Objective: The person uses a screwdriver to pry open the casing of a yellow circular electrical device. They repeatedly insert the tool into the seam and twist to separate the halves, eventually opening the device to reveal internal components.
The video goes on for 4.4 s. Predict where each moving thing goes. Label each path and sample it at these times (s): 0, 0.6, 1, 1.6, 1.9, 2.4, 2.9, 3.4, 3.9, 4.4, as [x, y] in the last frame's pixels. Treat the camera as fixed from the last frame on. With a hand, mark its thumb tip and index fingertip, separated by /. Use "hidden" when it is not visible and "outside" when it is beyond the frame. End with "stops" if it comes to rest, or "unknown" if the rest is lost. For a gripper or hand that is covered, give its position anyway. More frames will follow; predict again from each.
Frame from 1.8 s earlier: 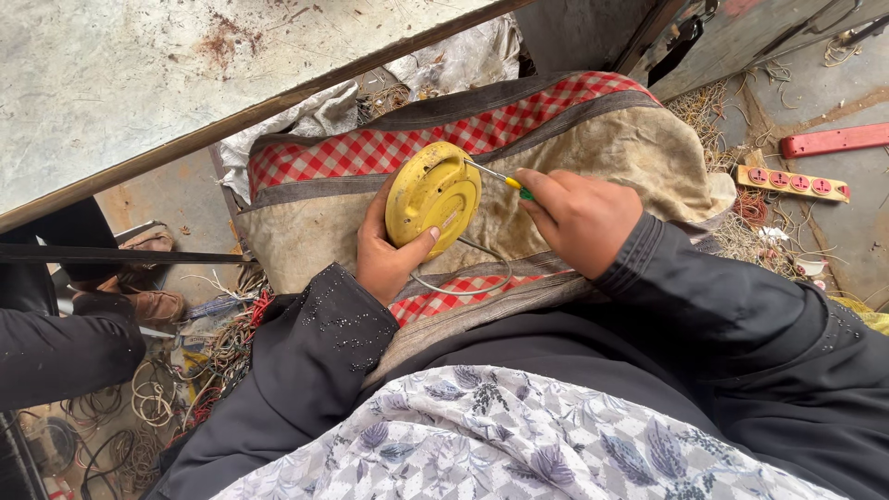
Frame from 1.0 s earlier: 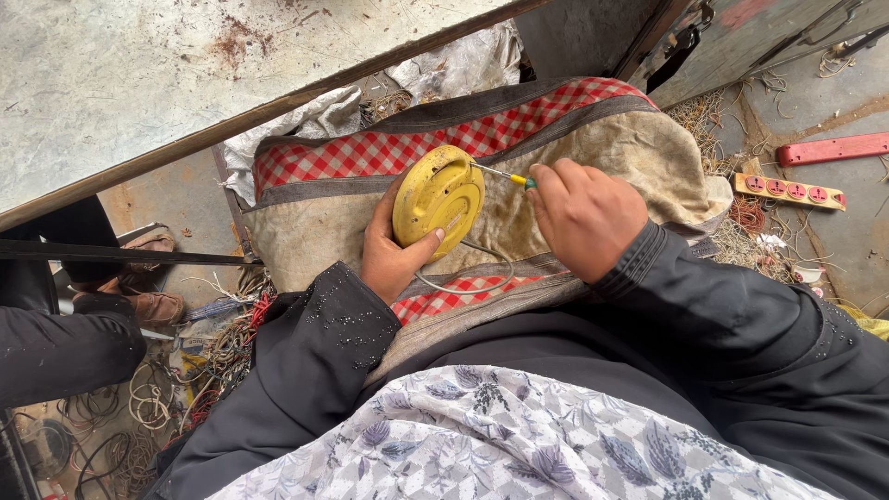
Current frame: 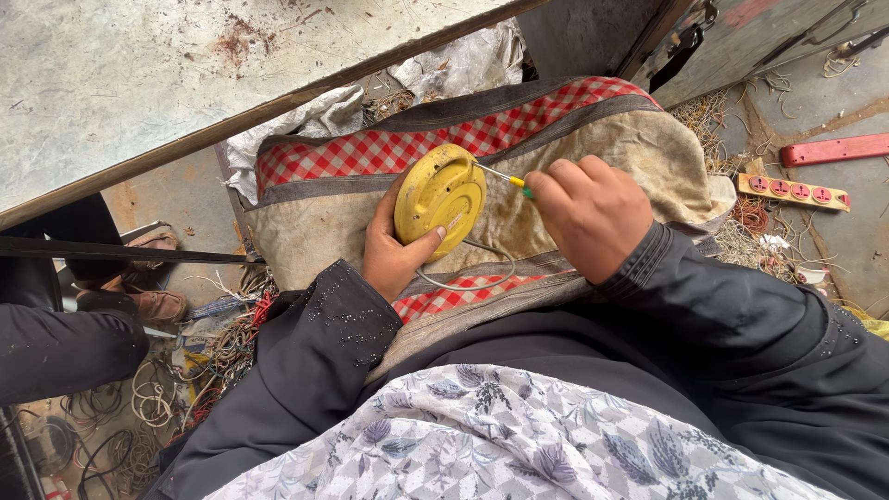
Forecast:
yellow round extension cord reel: [440, 201] [441, 204] [447, 208] [438, 239] [441, 242] [443, 243] [459, 247] stops
green-handled screwdriver: [526, 189] [537, 190] [528, 209] [509, 243] [514, 247] [510, 242] [525, 248] [524, 247] [535, 239] [529, 225]
left hand: [440, 232]/[416, 173] [427, 233]/[413, 180] [427, 238]/[416, 182] [400, 244]/[438, 171] [402, 243]/[447, 181] [423, 241]/[442, 179] [459, 258]/[459, 190] [481, 263]/[460, 192] [480, 260]/[459, 190] [477, 255]/[452, 192]
right hand: [535, 204]/[539, 183] [551, 202]/[538, 178] [531, 227]/[525, 197] [517, 260]/[504, 232] [525, 265]/[511, 236] [521, 261]/[507, 229] [534, 261]/[514, 237] [549, 269]/[516, 236] [532, 256]/[539, 231] [526, 244]/[542, 216]

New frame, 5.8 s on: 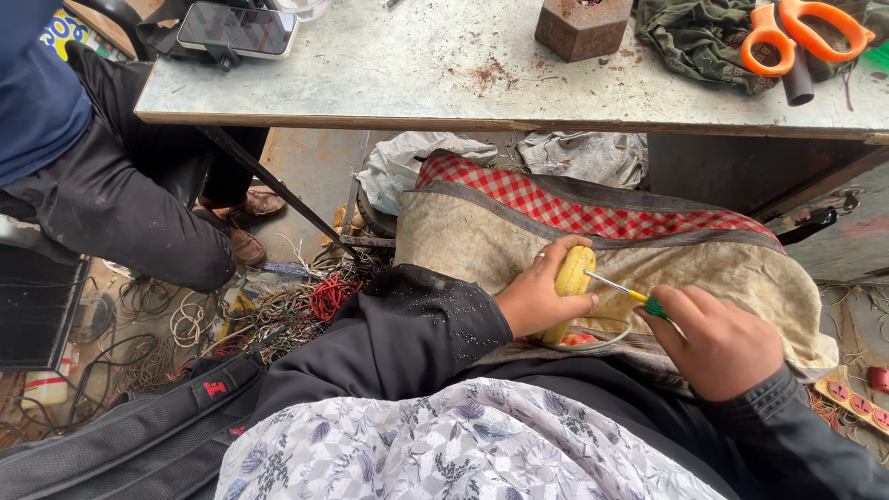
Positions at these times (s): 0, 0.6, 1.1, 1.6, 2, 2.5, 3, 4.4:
yellow round extension cord reel: [569, 289] [574, 289] [571, 289] [572, 286] [572, 285] [584, 281] [573, 276] [599, 277]
green-handled screwdriver: [650, 303] [655, 305] [652, 300] [647, 296] [652, 285] [721, 304] hidden [691, 329]
left hand: [592, 303]/[586, 241] [596, 304]/[588, 240] [599, 305]/[586, 240] [602, 307]/[588, 239] [598, 301]/[590, 236] [582, 286]/[578, 253] [573, 270]/[564, 247] [584, 337]/[598, 225]
right hand: [645, 317]/[660, 300] [649, 321]/[662, 295] [651, 314]/[655, 289] [659, 312]/[653, 295] [658, 303]/[652, 280] [712, 314]/[725, 308] [603, 308]/[634, 242] [583, 339]/[633, 230]

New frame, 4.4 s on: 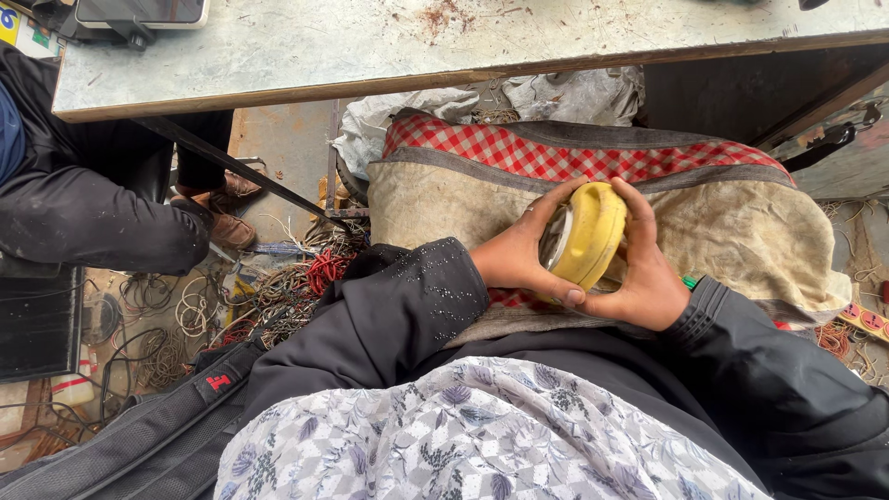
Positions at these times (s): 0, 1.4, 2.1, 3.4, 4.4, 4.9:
yellow round extension cord reel: [586, 236] [564, 226] [557, 219] [563, 226] stops
green-handled screwdriver: [688, 282] [689, 286] [669, 237] [667, 248] stops
left hand: [575, 301]/[582, 179] [540, 237]/[560, 191] [538, 231]/[548, 186] [548, 247]/[560, 181] [553, 254]/[560, 182] [553, 252]/[560, 181]
right hand: [575, 304]/[619, 181] [715, 311]/[741, 284] [740, 262]/[715, 249] [686, 276]/[688, 241] [676, 266]/[670, 238] [673, 266]/[669, 242]

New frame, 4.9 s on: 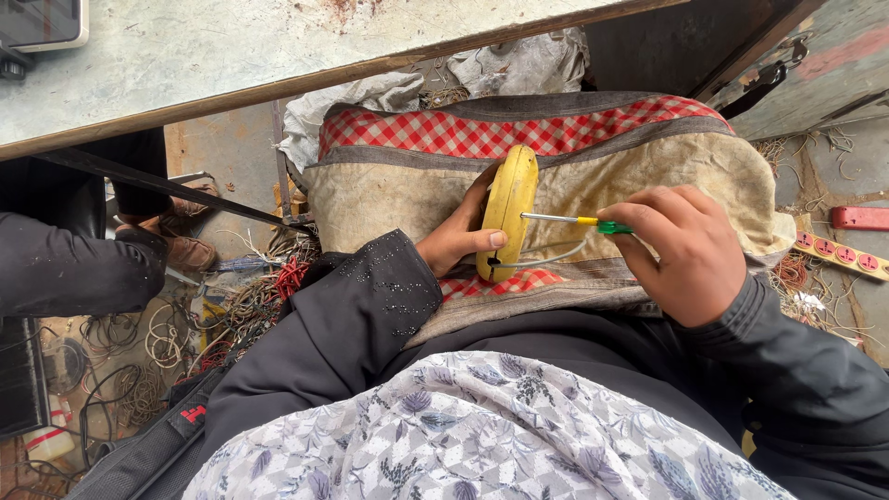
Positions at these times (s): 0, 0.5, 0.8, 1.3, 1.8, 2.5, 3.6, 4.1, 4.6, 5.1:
yellow round extension cord reel: [508, 212] [506, 213] [506, 214] [506, 213] [513, 198] [526, 215] [540, 220] [513, 201] [496, 191] [489, 184]
green-handled screwdriver: [606, 225] [598, 227] [593, 230] [589, 230] [659, 224] hidden [657, 244] stops
left hand: [499, 240]/[502, 164] [501, 238]/[501, 164] [499, 240]/[499, 166] [499, 239]/[497, 166] [519, 268]/[483, 145] [529, 278]/[504, 157] [538, 289]/[520, 163] [504, 218]/[492, 156] [486, 197]/[486, 164] [439, 170]/[496, 157]
right hand: [615, 237]/[607, 214] [604, 238]/[598, 211] [601, 249]/[597, 215] [601, 244]/[593, 217] [664, 233]/[669, 213] [557, 285]/[568, 172] [531, 294]/[567, 158] [542, 247]/[540, 178] [543, 273]/[535, 235] [551, 327]/[527, 304]

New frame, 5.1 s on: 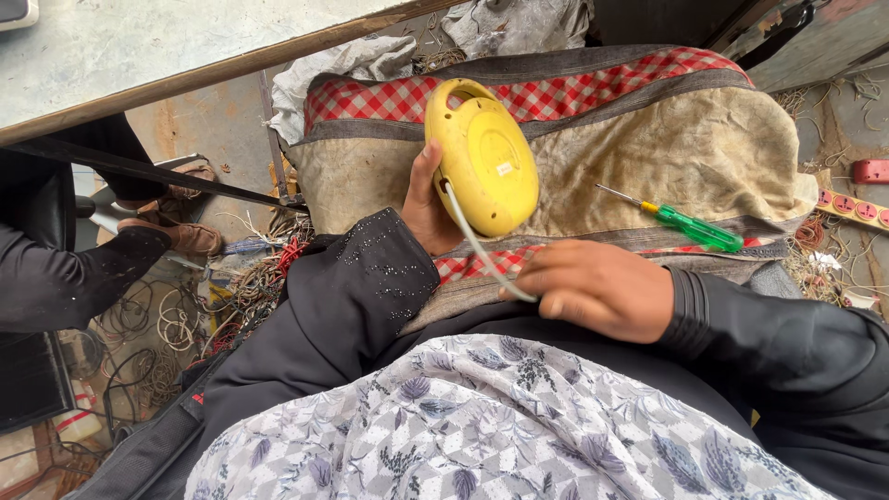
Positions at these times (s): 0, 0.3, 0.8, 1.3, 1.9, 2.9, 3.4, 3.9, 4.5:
yellow round extension cord reel: [482, 157] [500, 174] [499, 164] [488, 161] [484, 168] [509, 192] [498, 191] [473, 197] [480, 185]
green-handled screwdriver: [667, 214] [667, 214] [667, 214] [664, 209] [604, 248] [607, 223] [594, 203] [594, 204] [580, 207]
left hand: [427, 144]/[489, 128] [467, 164]/[512, 154] [497, 181]/[482, 129] [443, 185]/[502, 170] [421, 187]/[487, 166] [488, 252]/[507, 133] [478, 224]/[494, 143] [467, 220]/[476, 167] [482, 217]/[482, 162]
right hand: [549, 306]/[524, 282] [532, 269]/[554, 137] [537, 249]/[526, 177] [670, 233]/[687, 202] [629, 267]/[615, 234] [627, 244]/[614, 215] [605, 229]/[597, 189] [583, 233]/[581, 190] [561, 235]/[571, 211]

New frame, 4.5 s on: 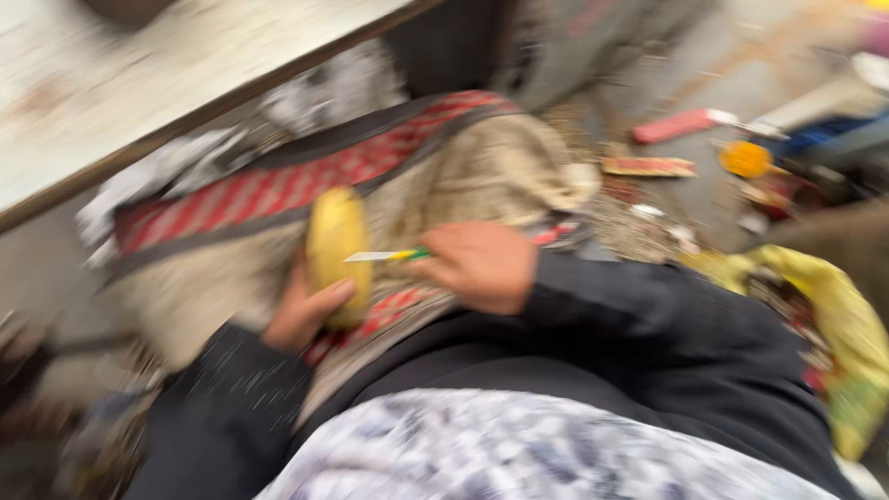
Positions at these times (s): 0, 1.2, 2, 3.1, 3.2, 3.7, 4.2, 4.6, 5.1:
yellow round extension cord reel: [339, 257] [336, 254] [338, 255] [331, 238] [317, 238] [321, 257] [317, 265] [338, 261] [345, 270]
green-handled screwdriver: [417, 253] [391, 247] [392, 250] [442, 228] [437, 240] [417, 257] [414, 268] [386, 295] [409, 295]
left hand: [349, 286]/[337, 234] [348, 285]/[319, 204] [348, 281]/[319, 203] [364, 297]/[306, 194] [351, 304]/[291, 190] [257, 304]/[327, 243] [251, 308]/[335, 242] [296, 307]/[344, 236] [352, 311]/[330, 211]
right hand: [418, 278]/[421, 254] [424, 255]/[412, 228] [422, 250]/[412, 232] [461, 236]/[447, 215] [458, 250]/[433, 225] [442, 263]/[416, 243] [433, 277]/[419, 258] [424, 304]/[384, 276] [446, 295]/[418, 268]

